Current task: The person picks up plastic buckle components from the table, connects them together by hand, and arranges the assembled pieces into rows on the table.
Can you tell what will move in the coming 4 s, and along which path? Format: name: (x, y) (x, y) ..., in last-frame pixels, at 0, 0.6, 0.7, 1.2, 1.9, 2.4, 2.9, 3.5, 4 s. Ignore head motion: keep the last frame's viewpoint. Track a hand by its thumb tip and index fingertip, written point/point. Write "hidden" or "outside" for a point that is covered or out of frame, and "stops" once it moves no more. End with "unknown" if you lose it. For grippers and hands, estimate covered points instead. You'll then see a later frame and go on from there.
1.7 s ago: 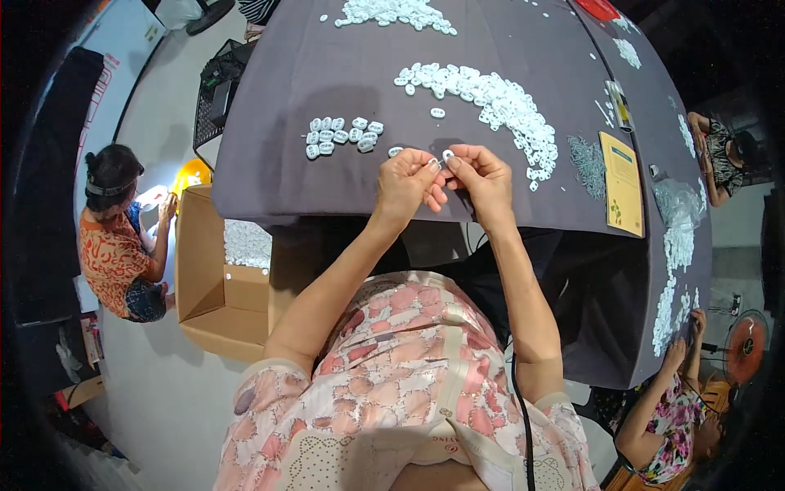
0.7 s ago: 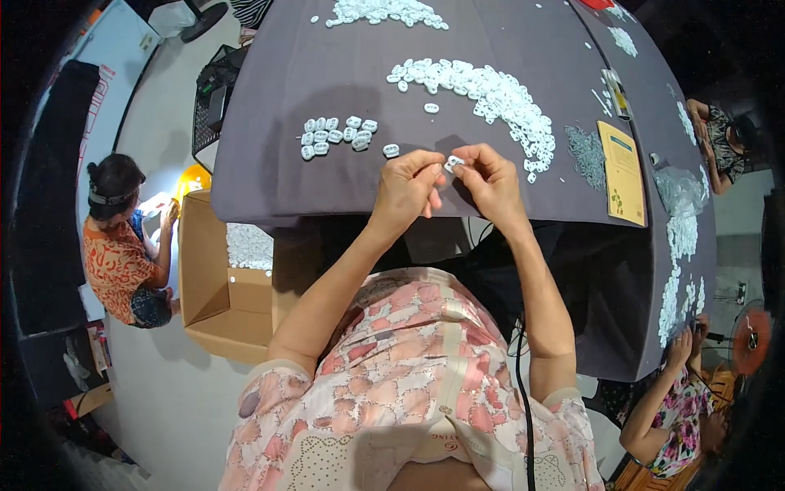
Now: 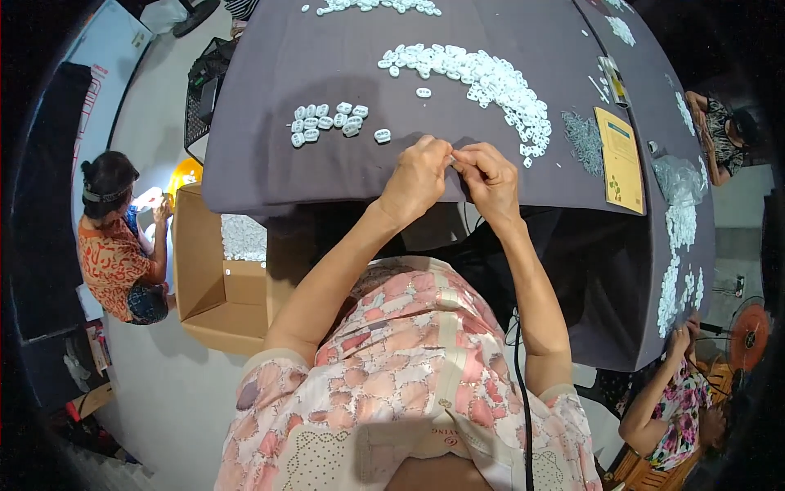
white oval plastic buckle: (451, 158) (451, 158) (451, 158) (451, 158) (454, 158) (434, 164) (373, 148) hidden hidden
white oval plastic buckle: (381, 135) (381, 135) (381, 135) (381, 135) (381, 135) (381, 135) (381, 135) (361, 110) hidden
left hand: (446, 157)/(447, 152) (447, 159)/(445, 155) (447, 159)/(444, 156) (445, 154)/(444, 160) (443, 153)/(444, 160) (427, 162)/(419, 163) (366, 145)/(357, 148) (388, 138)/(382, 128) (400, 97)/(400, 91)
right hand: (465, 167)/(459, 156) (464, 164)/(455, 155) (462, 166)/(456, 155) (459, 161)/(456, 151) (451, 166)/(454, 149) (548, 174)/(546, 166) (575, 158)/(572, 152) (576, 154)/(579, 157) (566, 153)/(566, 149)

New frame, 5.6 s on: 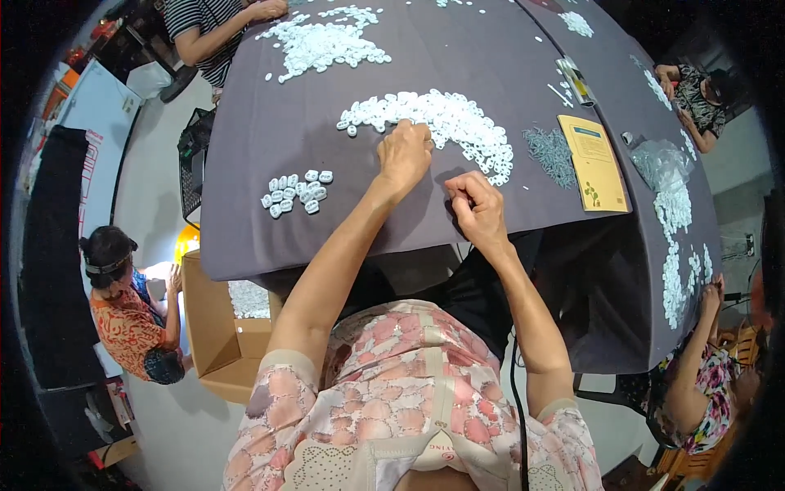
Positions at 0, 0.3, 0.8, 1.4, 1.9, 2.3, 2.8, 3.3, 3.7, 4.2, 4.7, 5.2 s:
white oval plastic buckle: (373, 167) (373, 167) (373, 167) (373, 167) (373, 167) (373, 167) (373, 167) (373, 167) (373, 167) (379, 179) (373, 199) (366, 208)
small white plastic insert: hidden (429, 169) (411, 205) (409, 208) (414, 212) (413, 209) (412, 206) (413, 206) (402, 200) (395, 195) (400, 197) hidden
left hand: (427, 144)/(426, 138) (425, 169)/(426, 168) (406, 204)/(406, 199) (407, 208)/(413, 208) (410, 211)/(415, 212) (410, 208)/(415, 208) (408, 205)/(413, 205) (409, 206)/(413, 205) (402, 201)/(405, 202) (394, 194)/(397, 196) (398, 198)/(401, 200) (399, 199)/(405, 198)
right hand: (462, 194)/(453, 185) (454, 188)/(450, 181) (415, 202)/(412, 201) (421, 204)/(416, 200) (426, 209)/(417, 201) (425, 209)/(418, 200) (422, 206)/(418, 205) (419, 203)/(418, 206) (423, 183)/(415, 181) (414, 175)/(415, 169) (414, 188)/(409, 179) (409, 193)/(405, 184)

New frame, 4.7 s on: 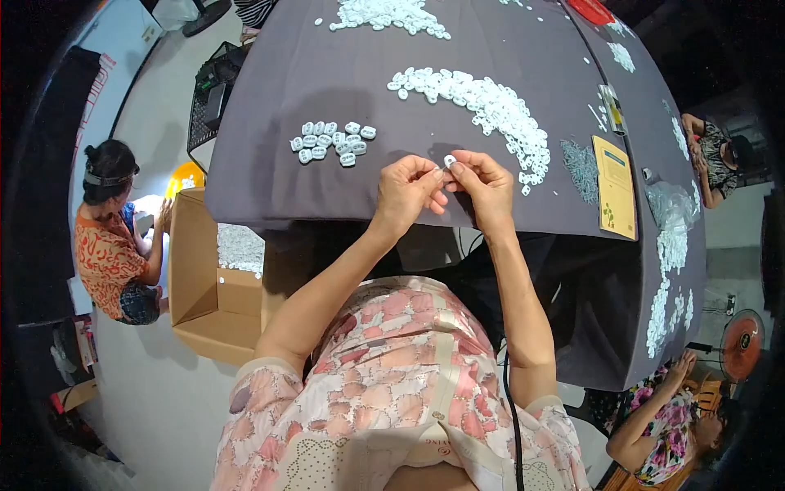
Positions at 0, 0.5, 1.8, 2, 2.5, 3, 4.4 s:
white oval plastic buckle: (450, 161) (444, 166) (448, 176) (447, 178) hidden hidden (371, 150)
left hand: (440, 170)/(442, 173) (441, 171)/(445, 172) (442, 174)/(442, 169) (441, 177)/(441, 172) (440, 176)/(439, 172) (438, 177)/(434, 177) (355, 146)/(347, 152)
right hand: (457, 164)/(453, 154) (451, 168)/(448, 158) (457, 181)/(453, 172) (456, 181)/(452, 173) (454, 181)/(450, 172) (450, 177)/(456, 182) (565, 169)/(564, 166)

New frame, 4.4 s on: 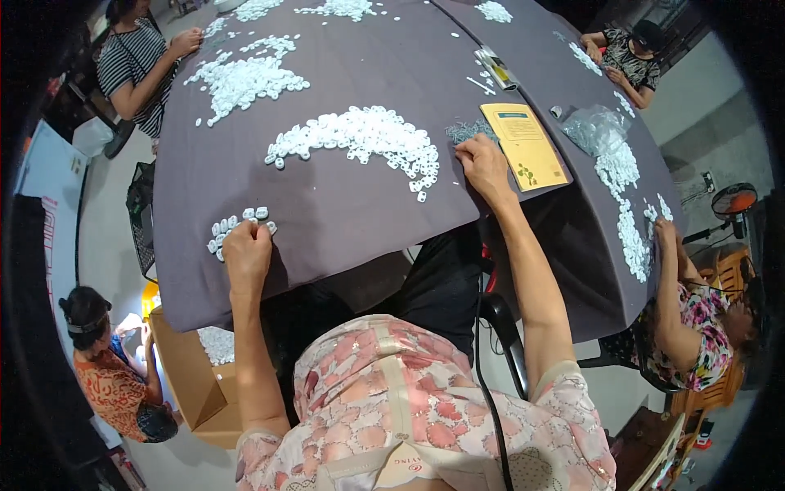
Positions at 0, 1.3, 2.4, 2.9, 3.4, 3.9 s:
left hand: (260, 228)/(258, 234) (350, 167)/(348, 162) (342, 223)/(345, 218) (342, 229)/(346, 226) stops
right hand: (464, 152)/(462, 150) (427, 186)/(425, 182) (351, 217)/(351, 217) (357, 223)/(352, 222) stops

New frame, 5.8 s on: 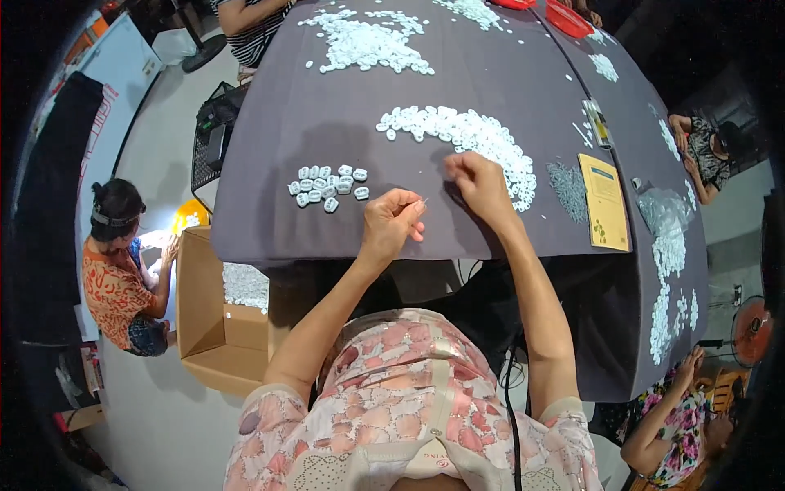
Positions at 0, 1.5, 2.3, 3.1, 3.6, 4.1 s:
right hand: (457, 175)/(449, 161) (444, 197)/(442, 187) (440, 203)/(437, 193) stops

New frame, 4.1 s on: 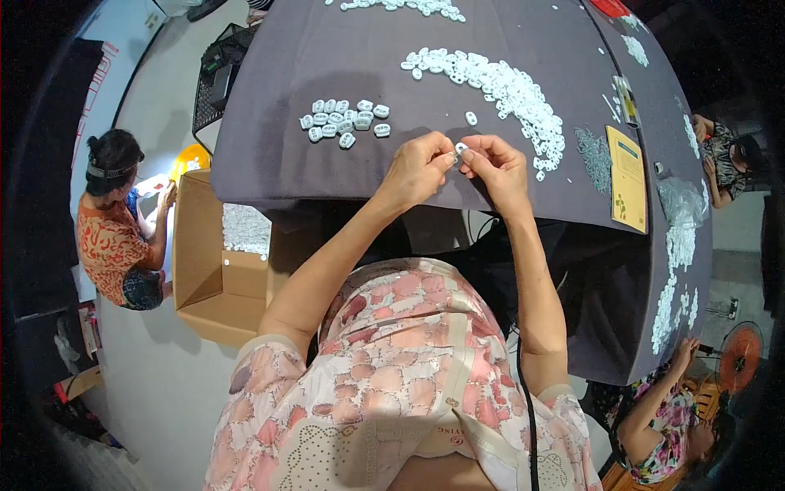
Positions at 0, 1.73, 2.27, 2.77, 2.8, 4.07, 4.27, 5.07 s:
white oval plastic buckle: (461, 149) (458, 157) (455, 157) (453, 159) (453, 161) (451, 161) (452, 161) (441, 160)
right hand: (465, 150)/(463, 141) (464, 163)/(462, 154) (464, 163)/(461, 154) (461, 163)/(458, 158) (461, 163)/(459, 157) (446, 170)/(451, 151) (446, 169)/(451, 153) (485, 173)/(489, 155)

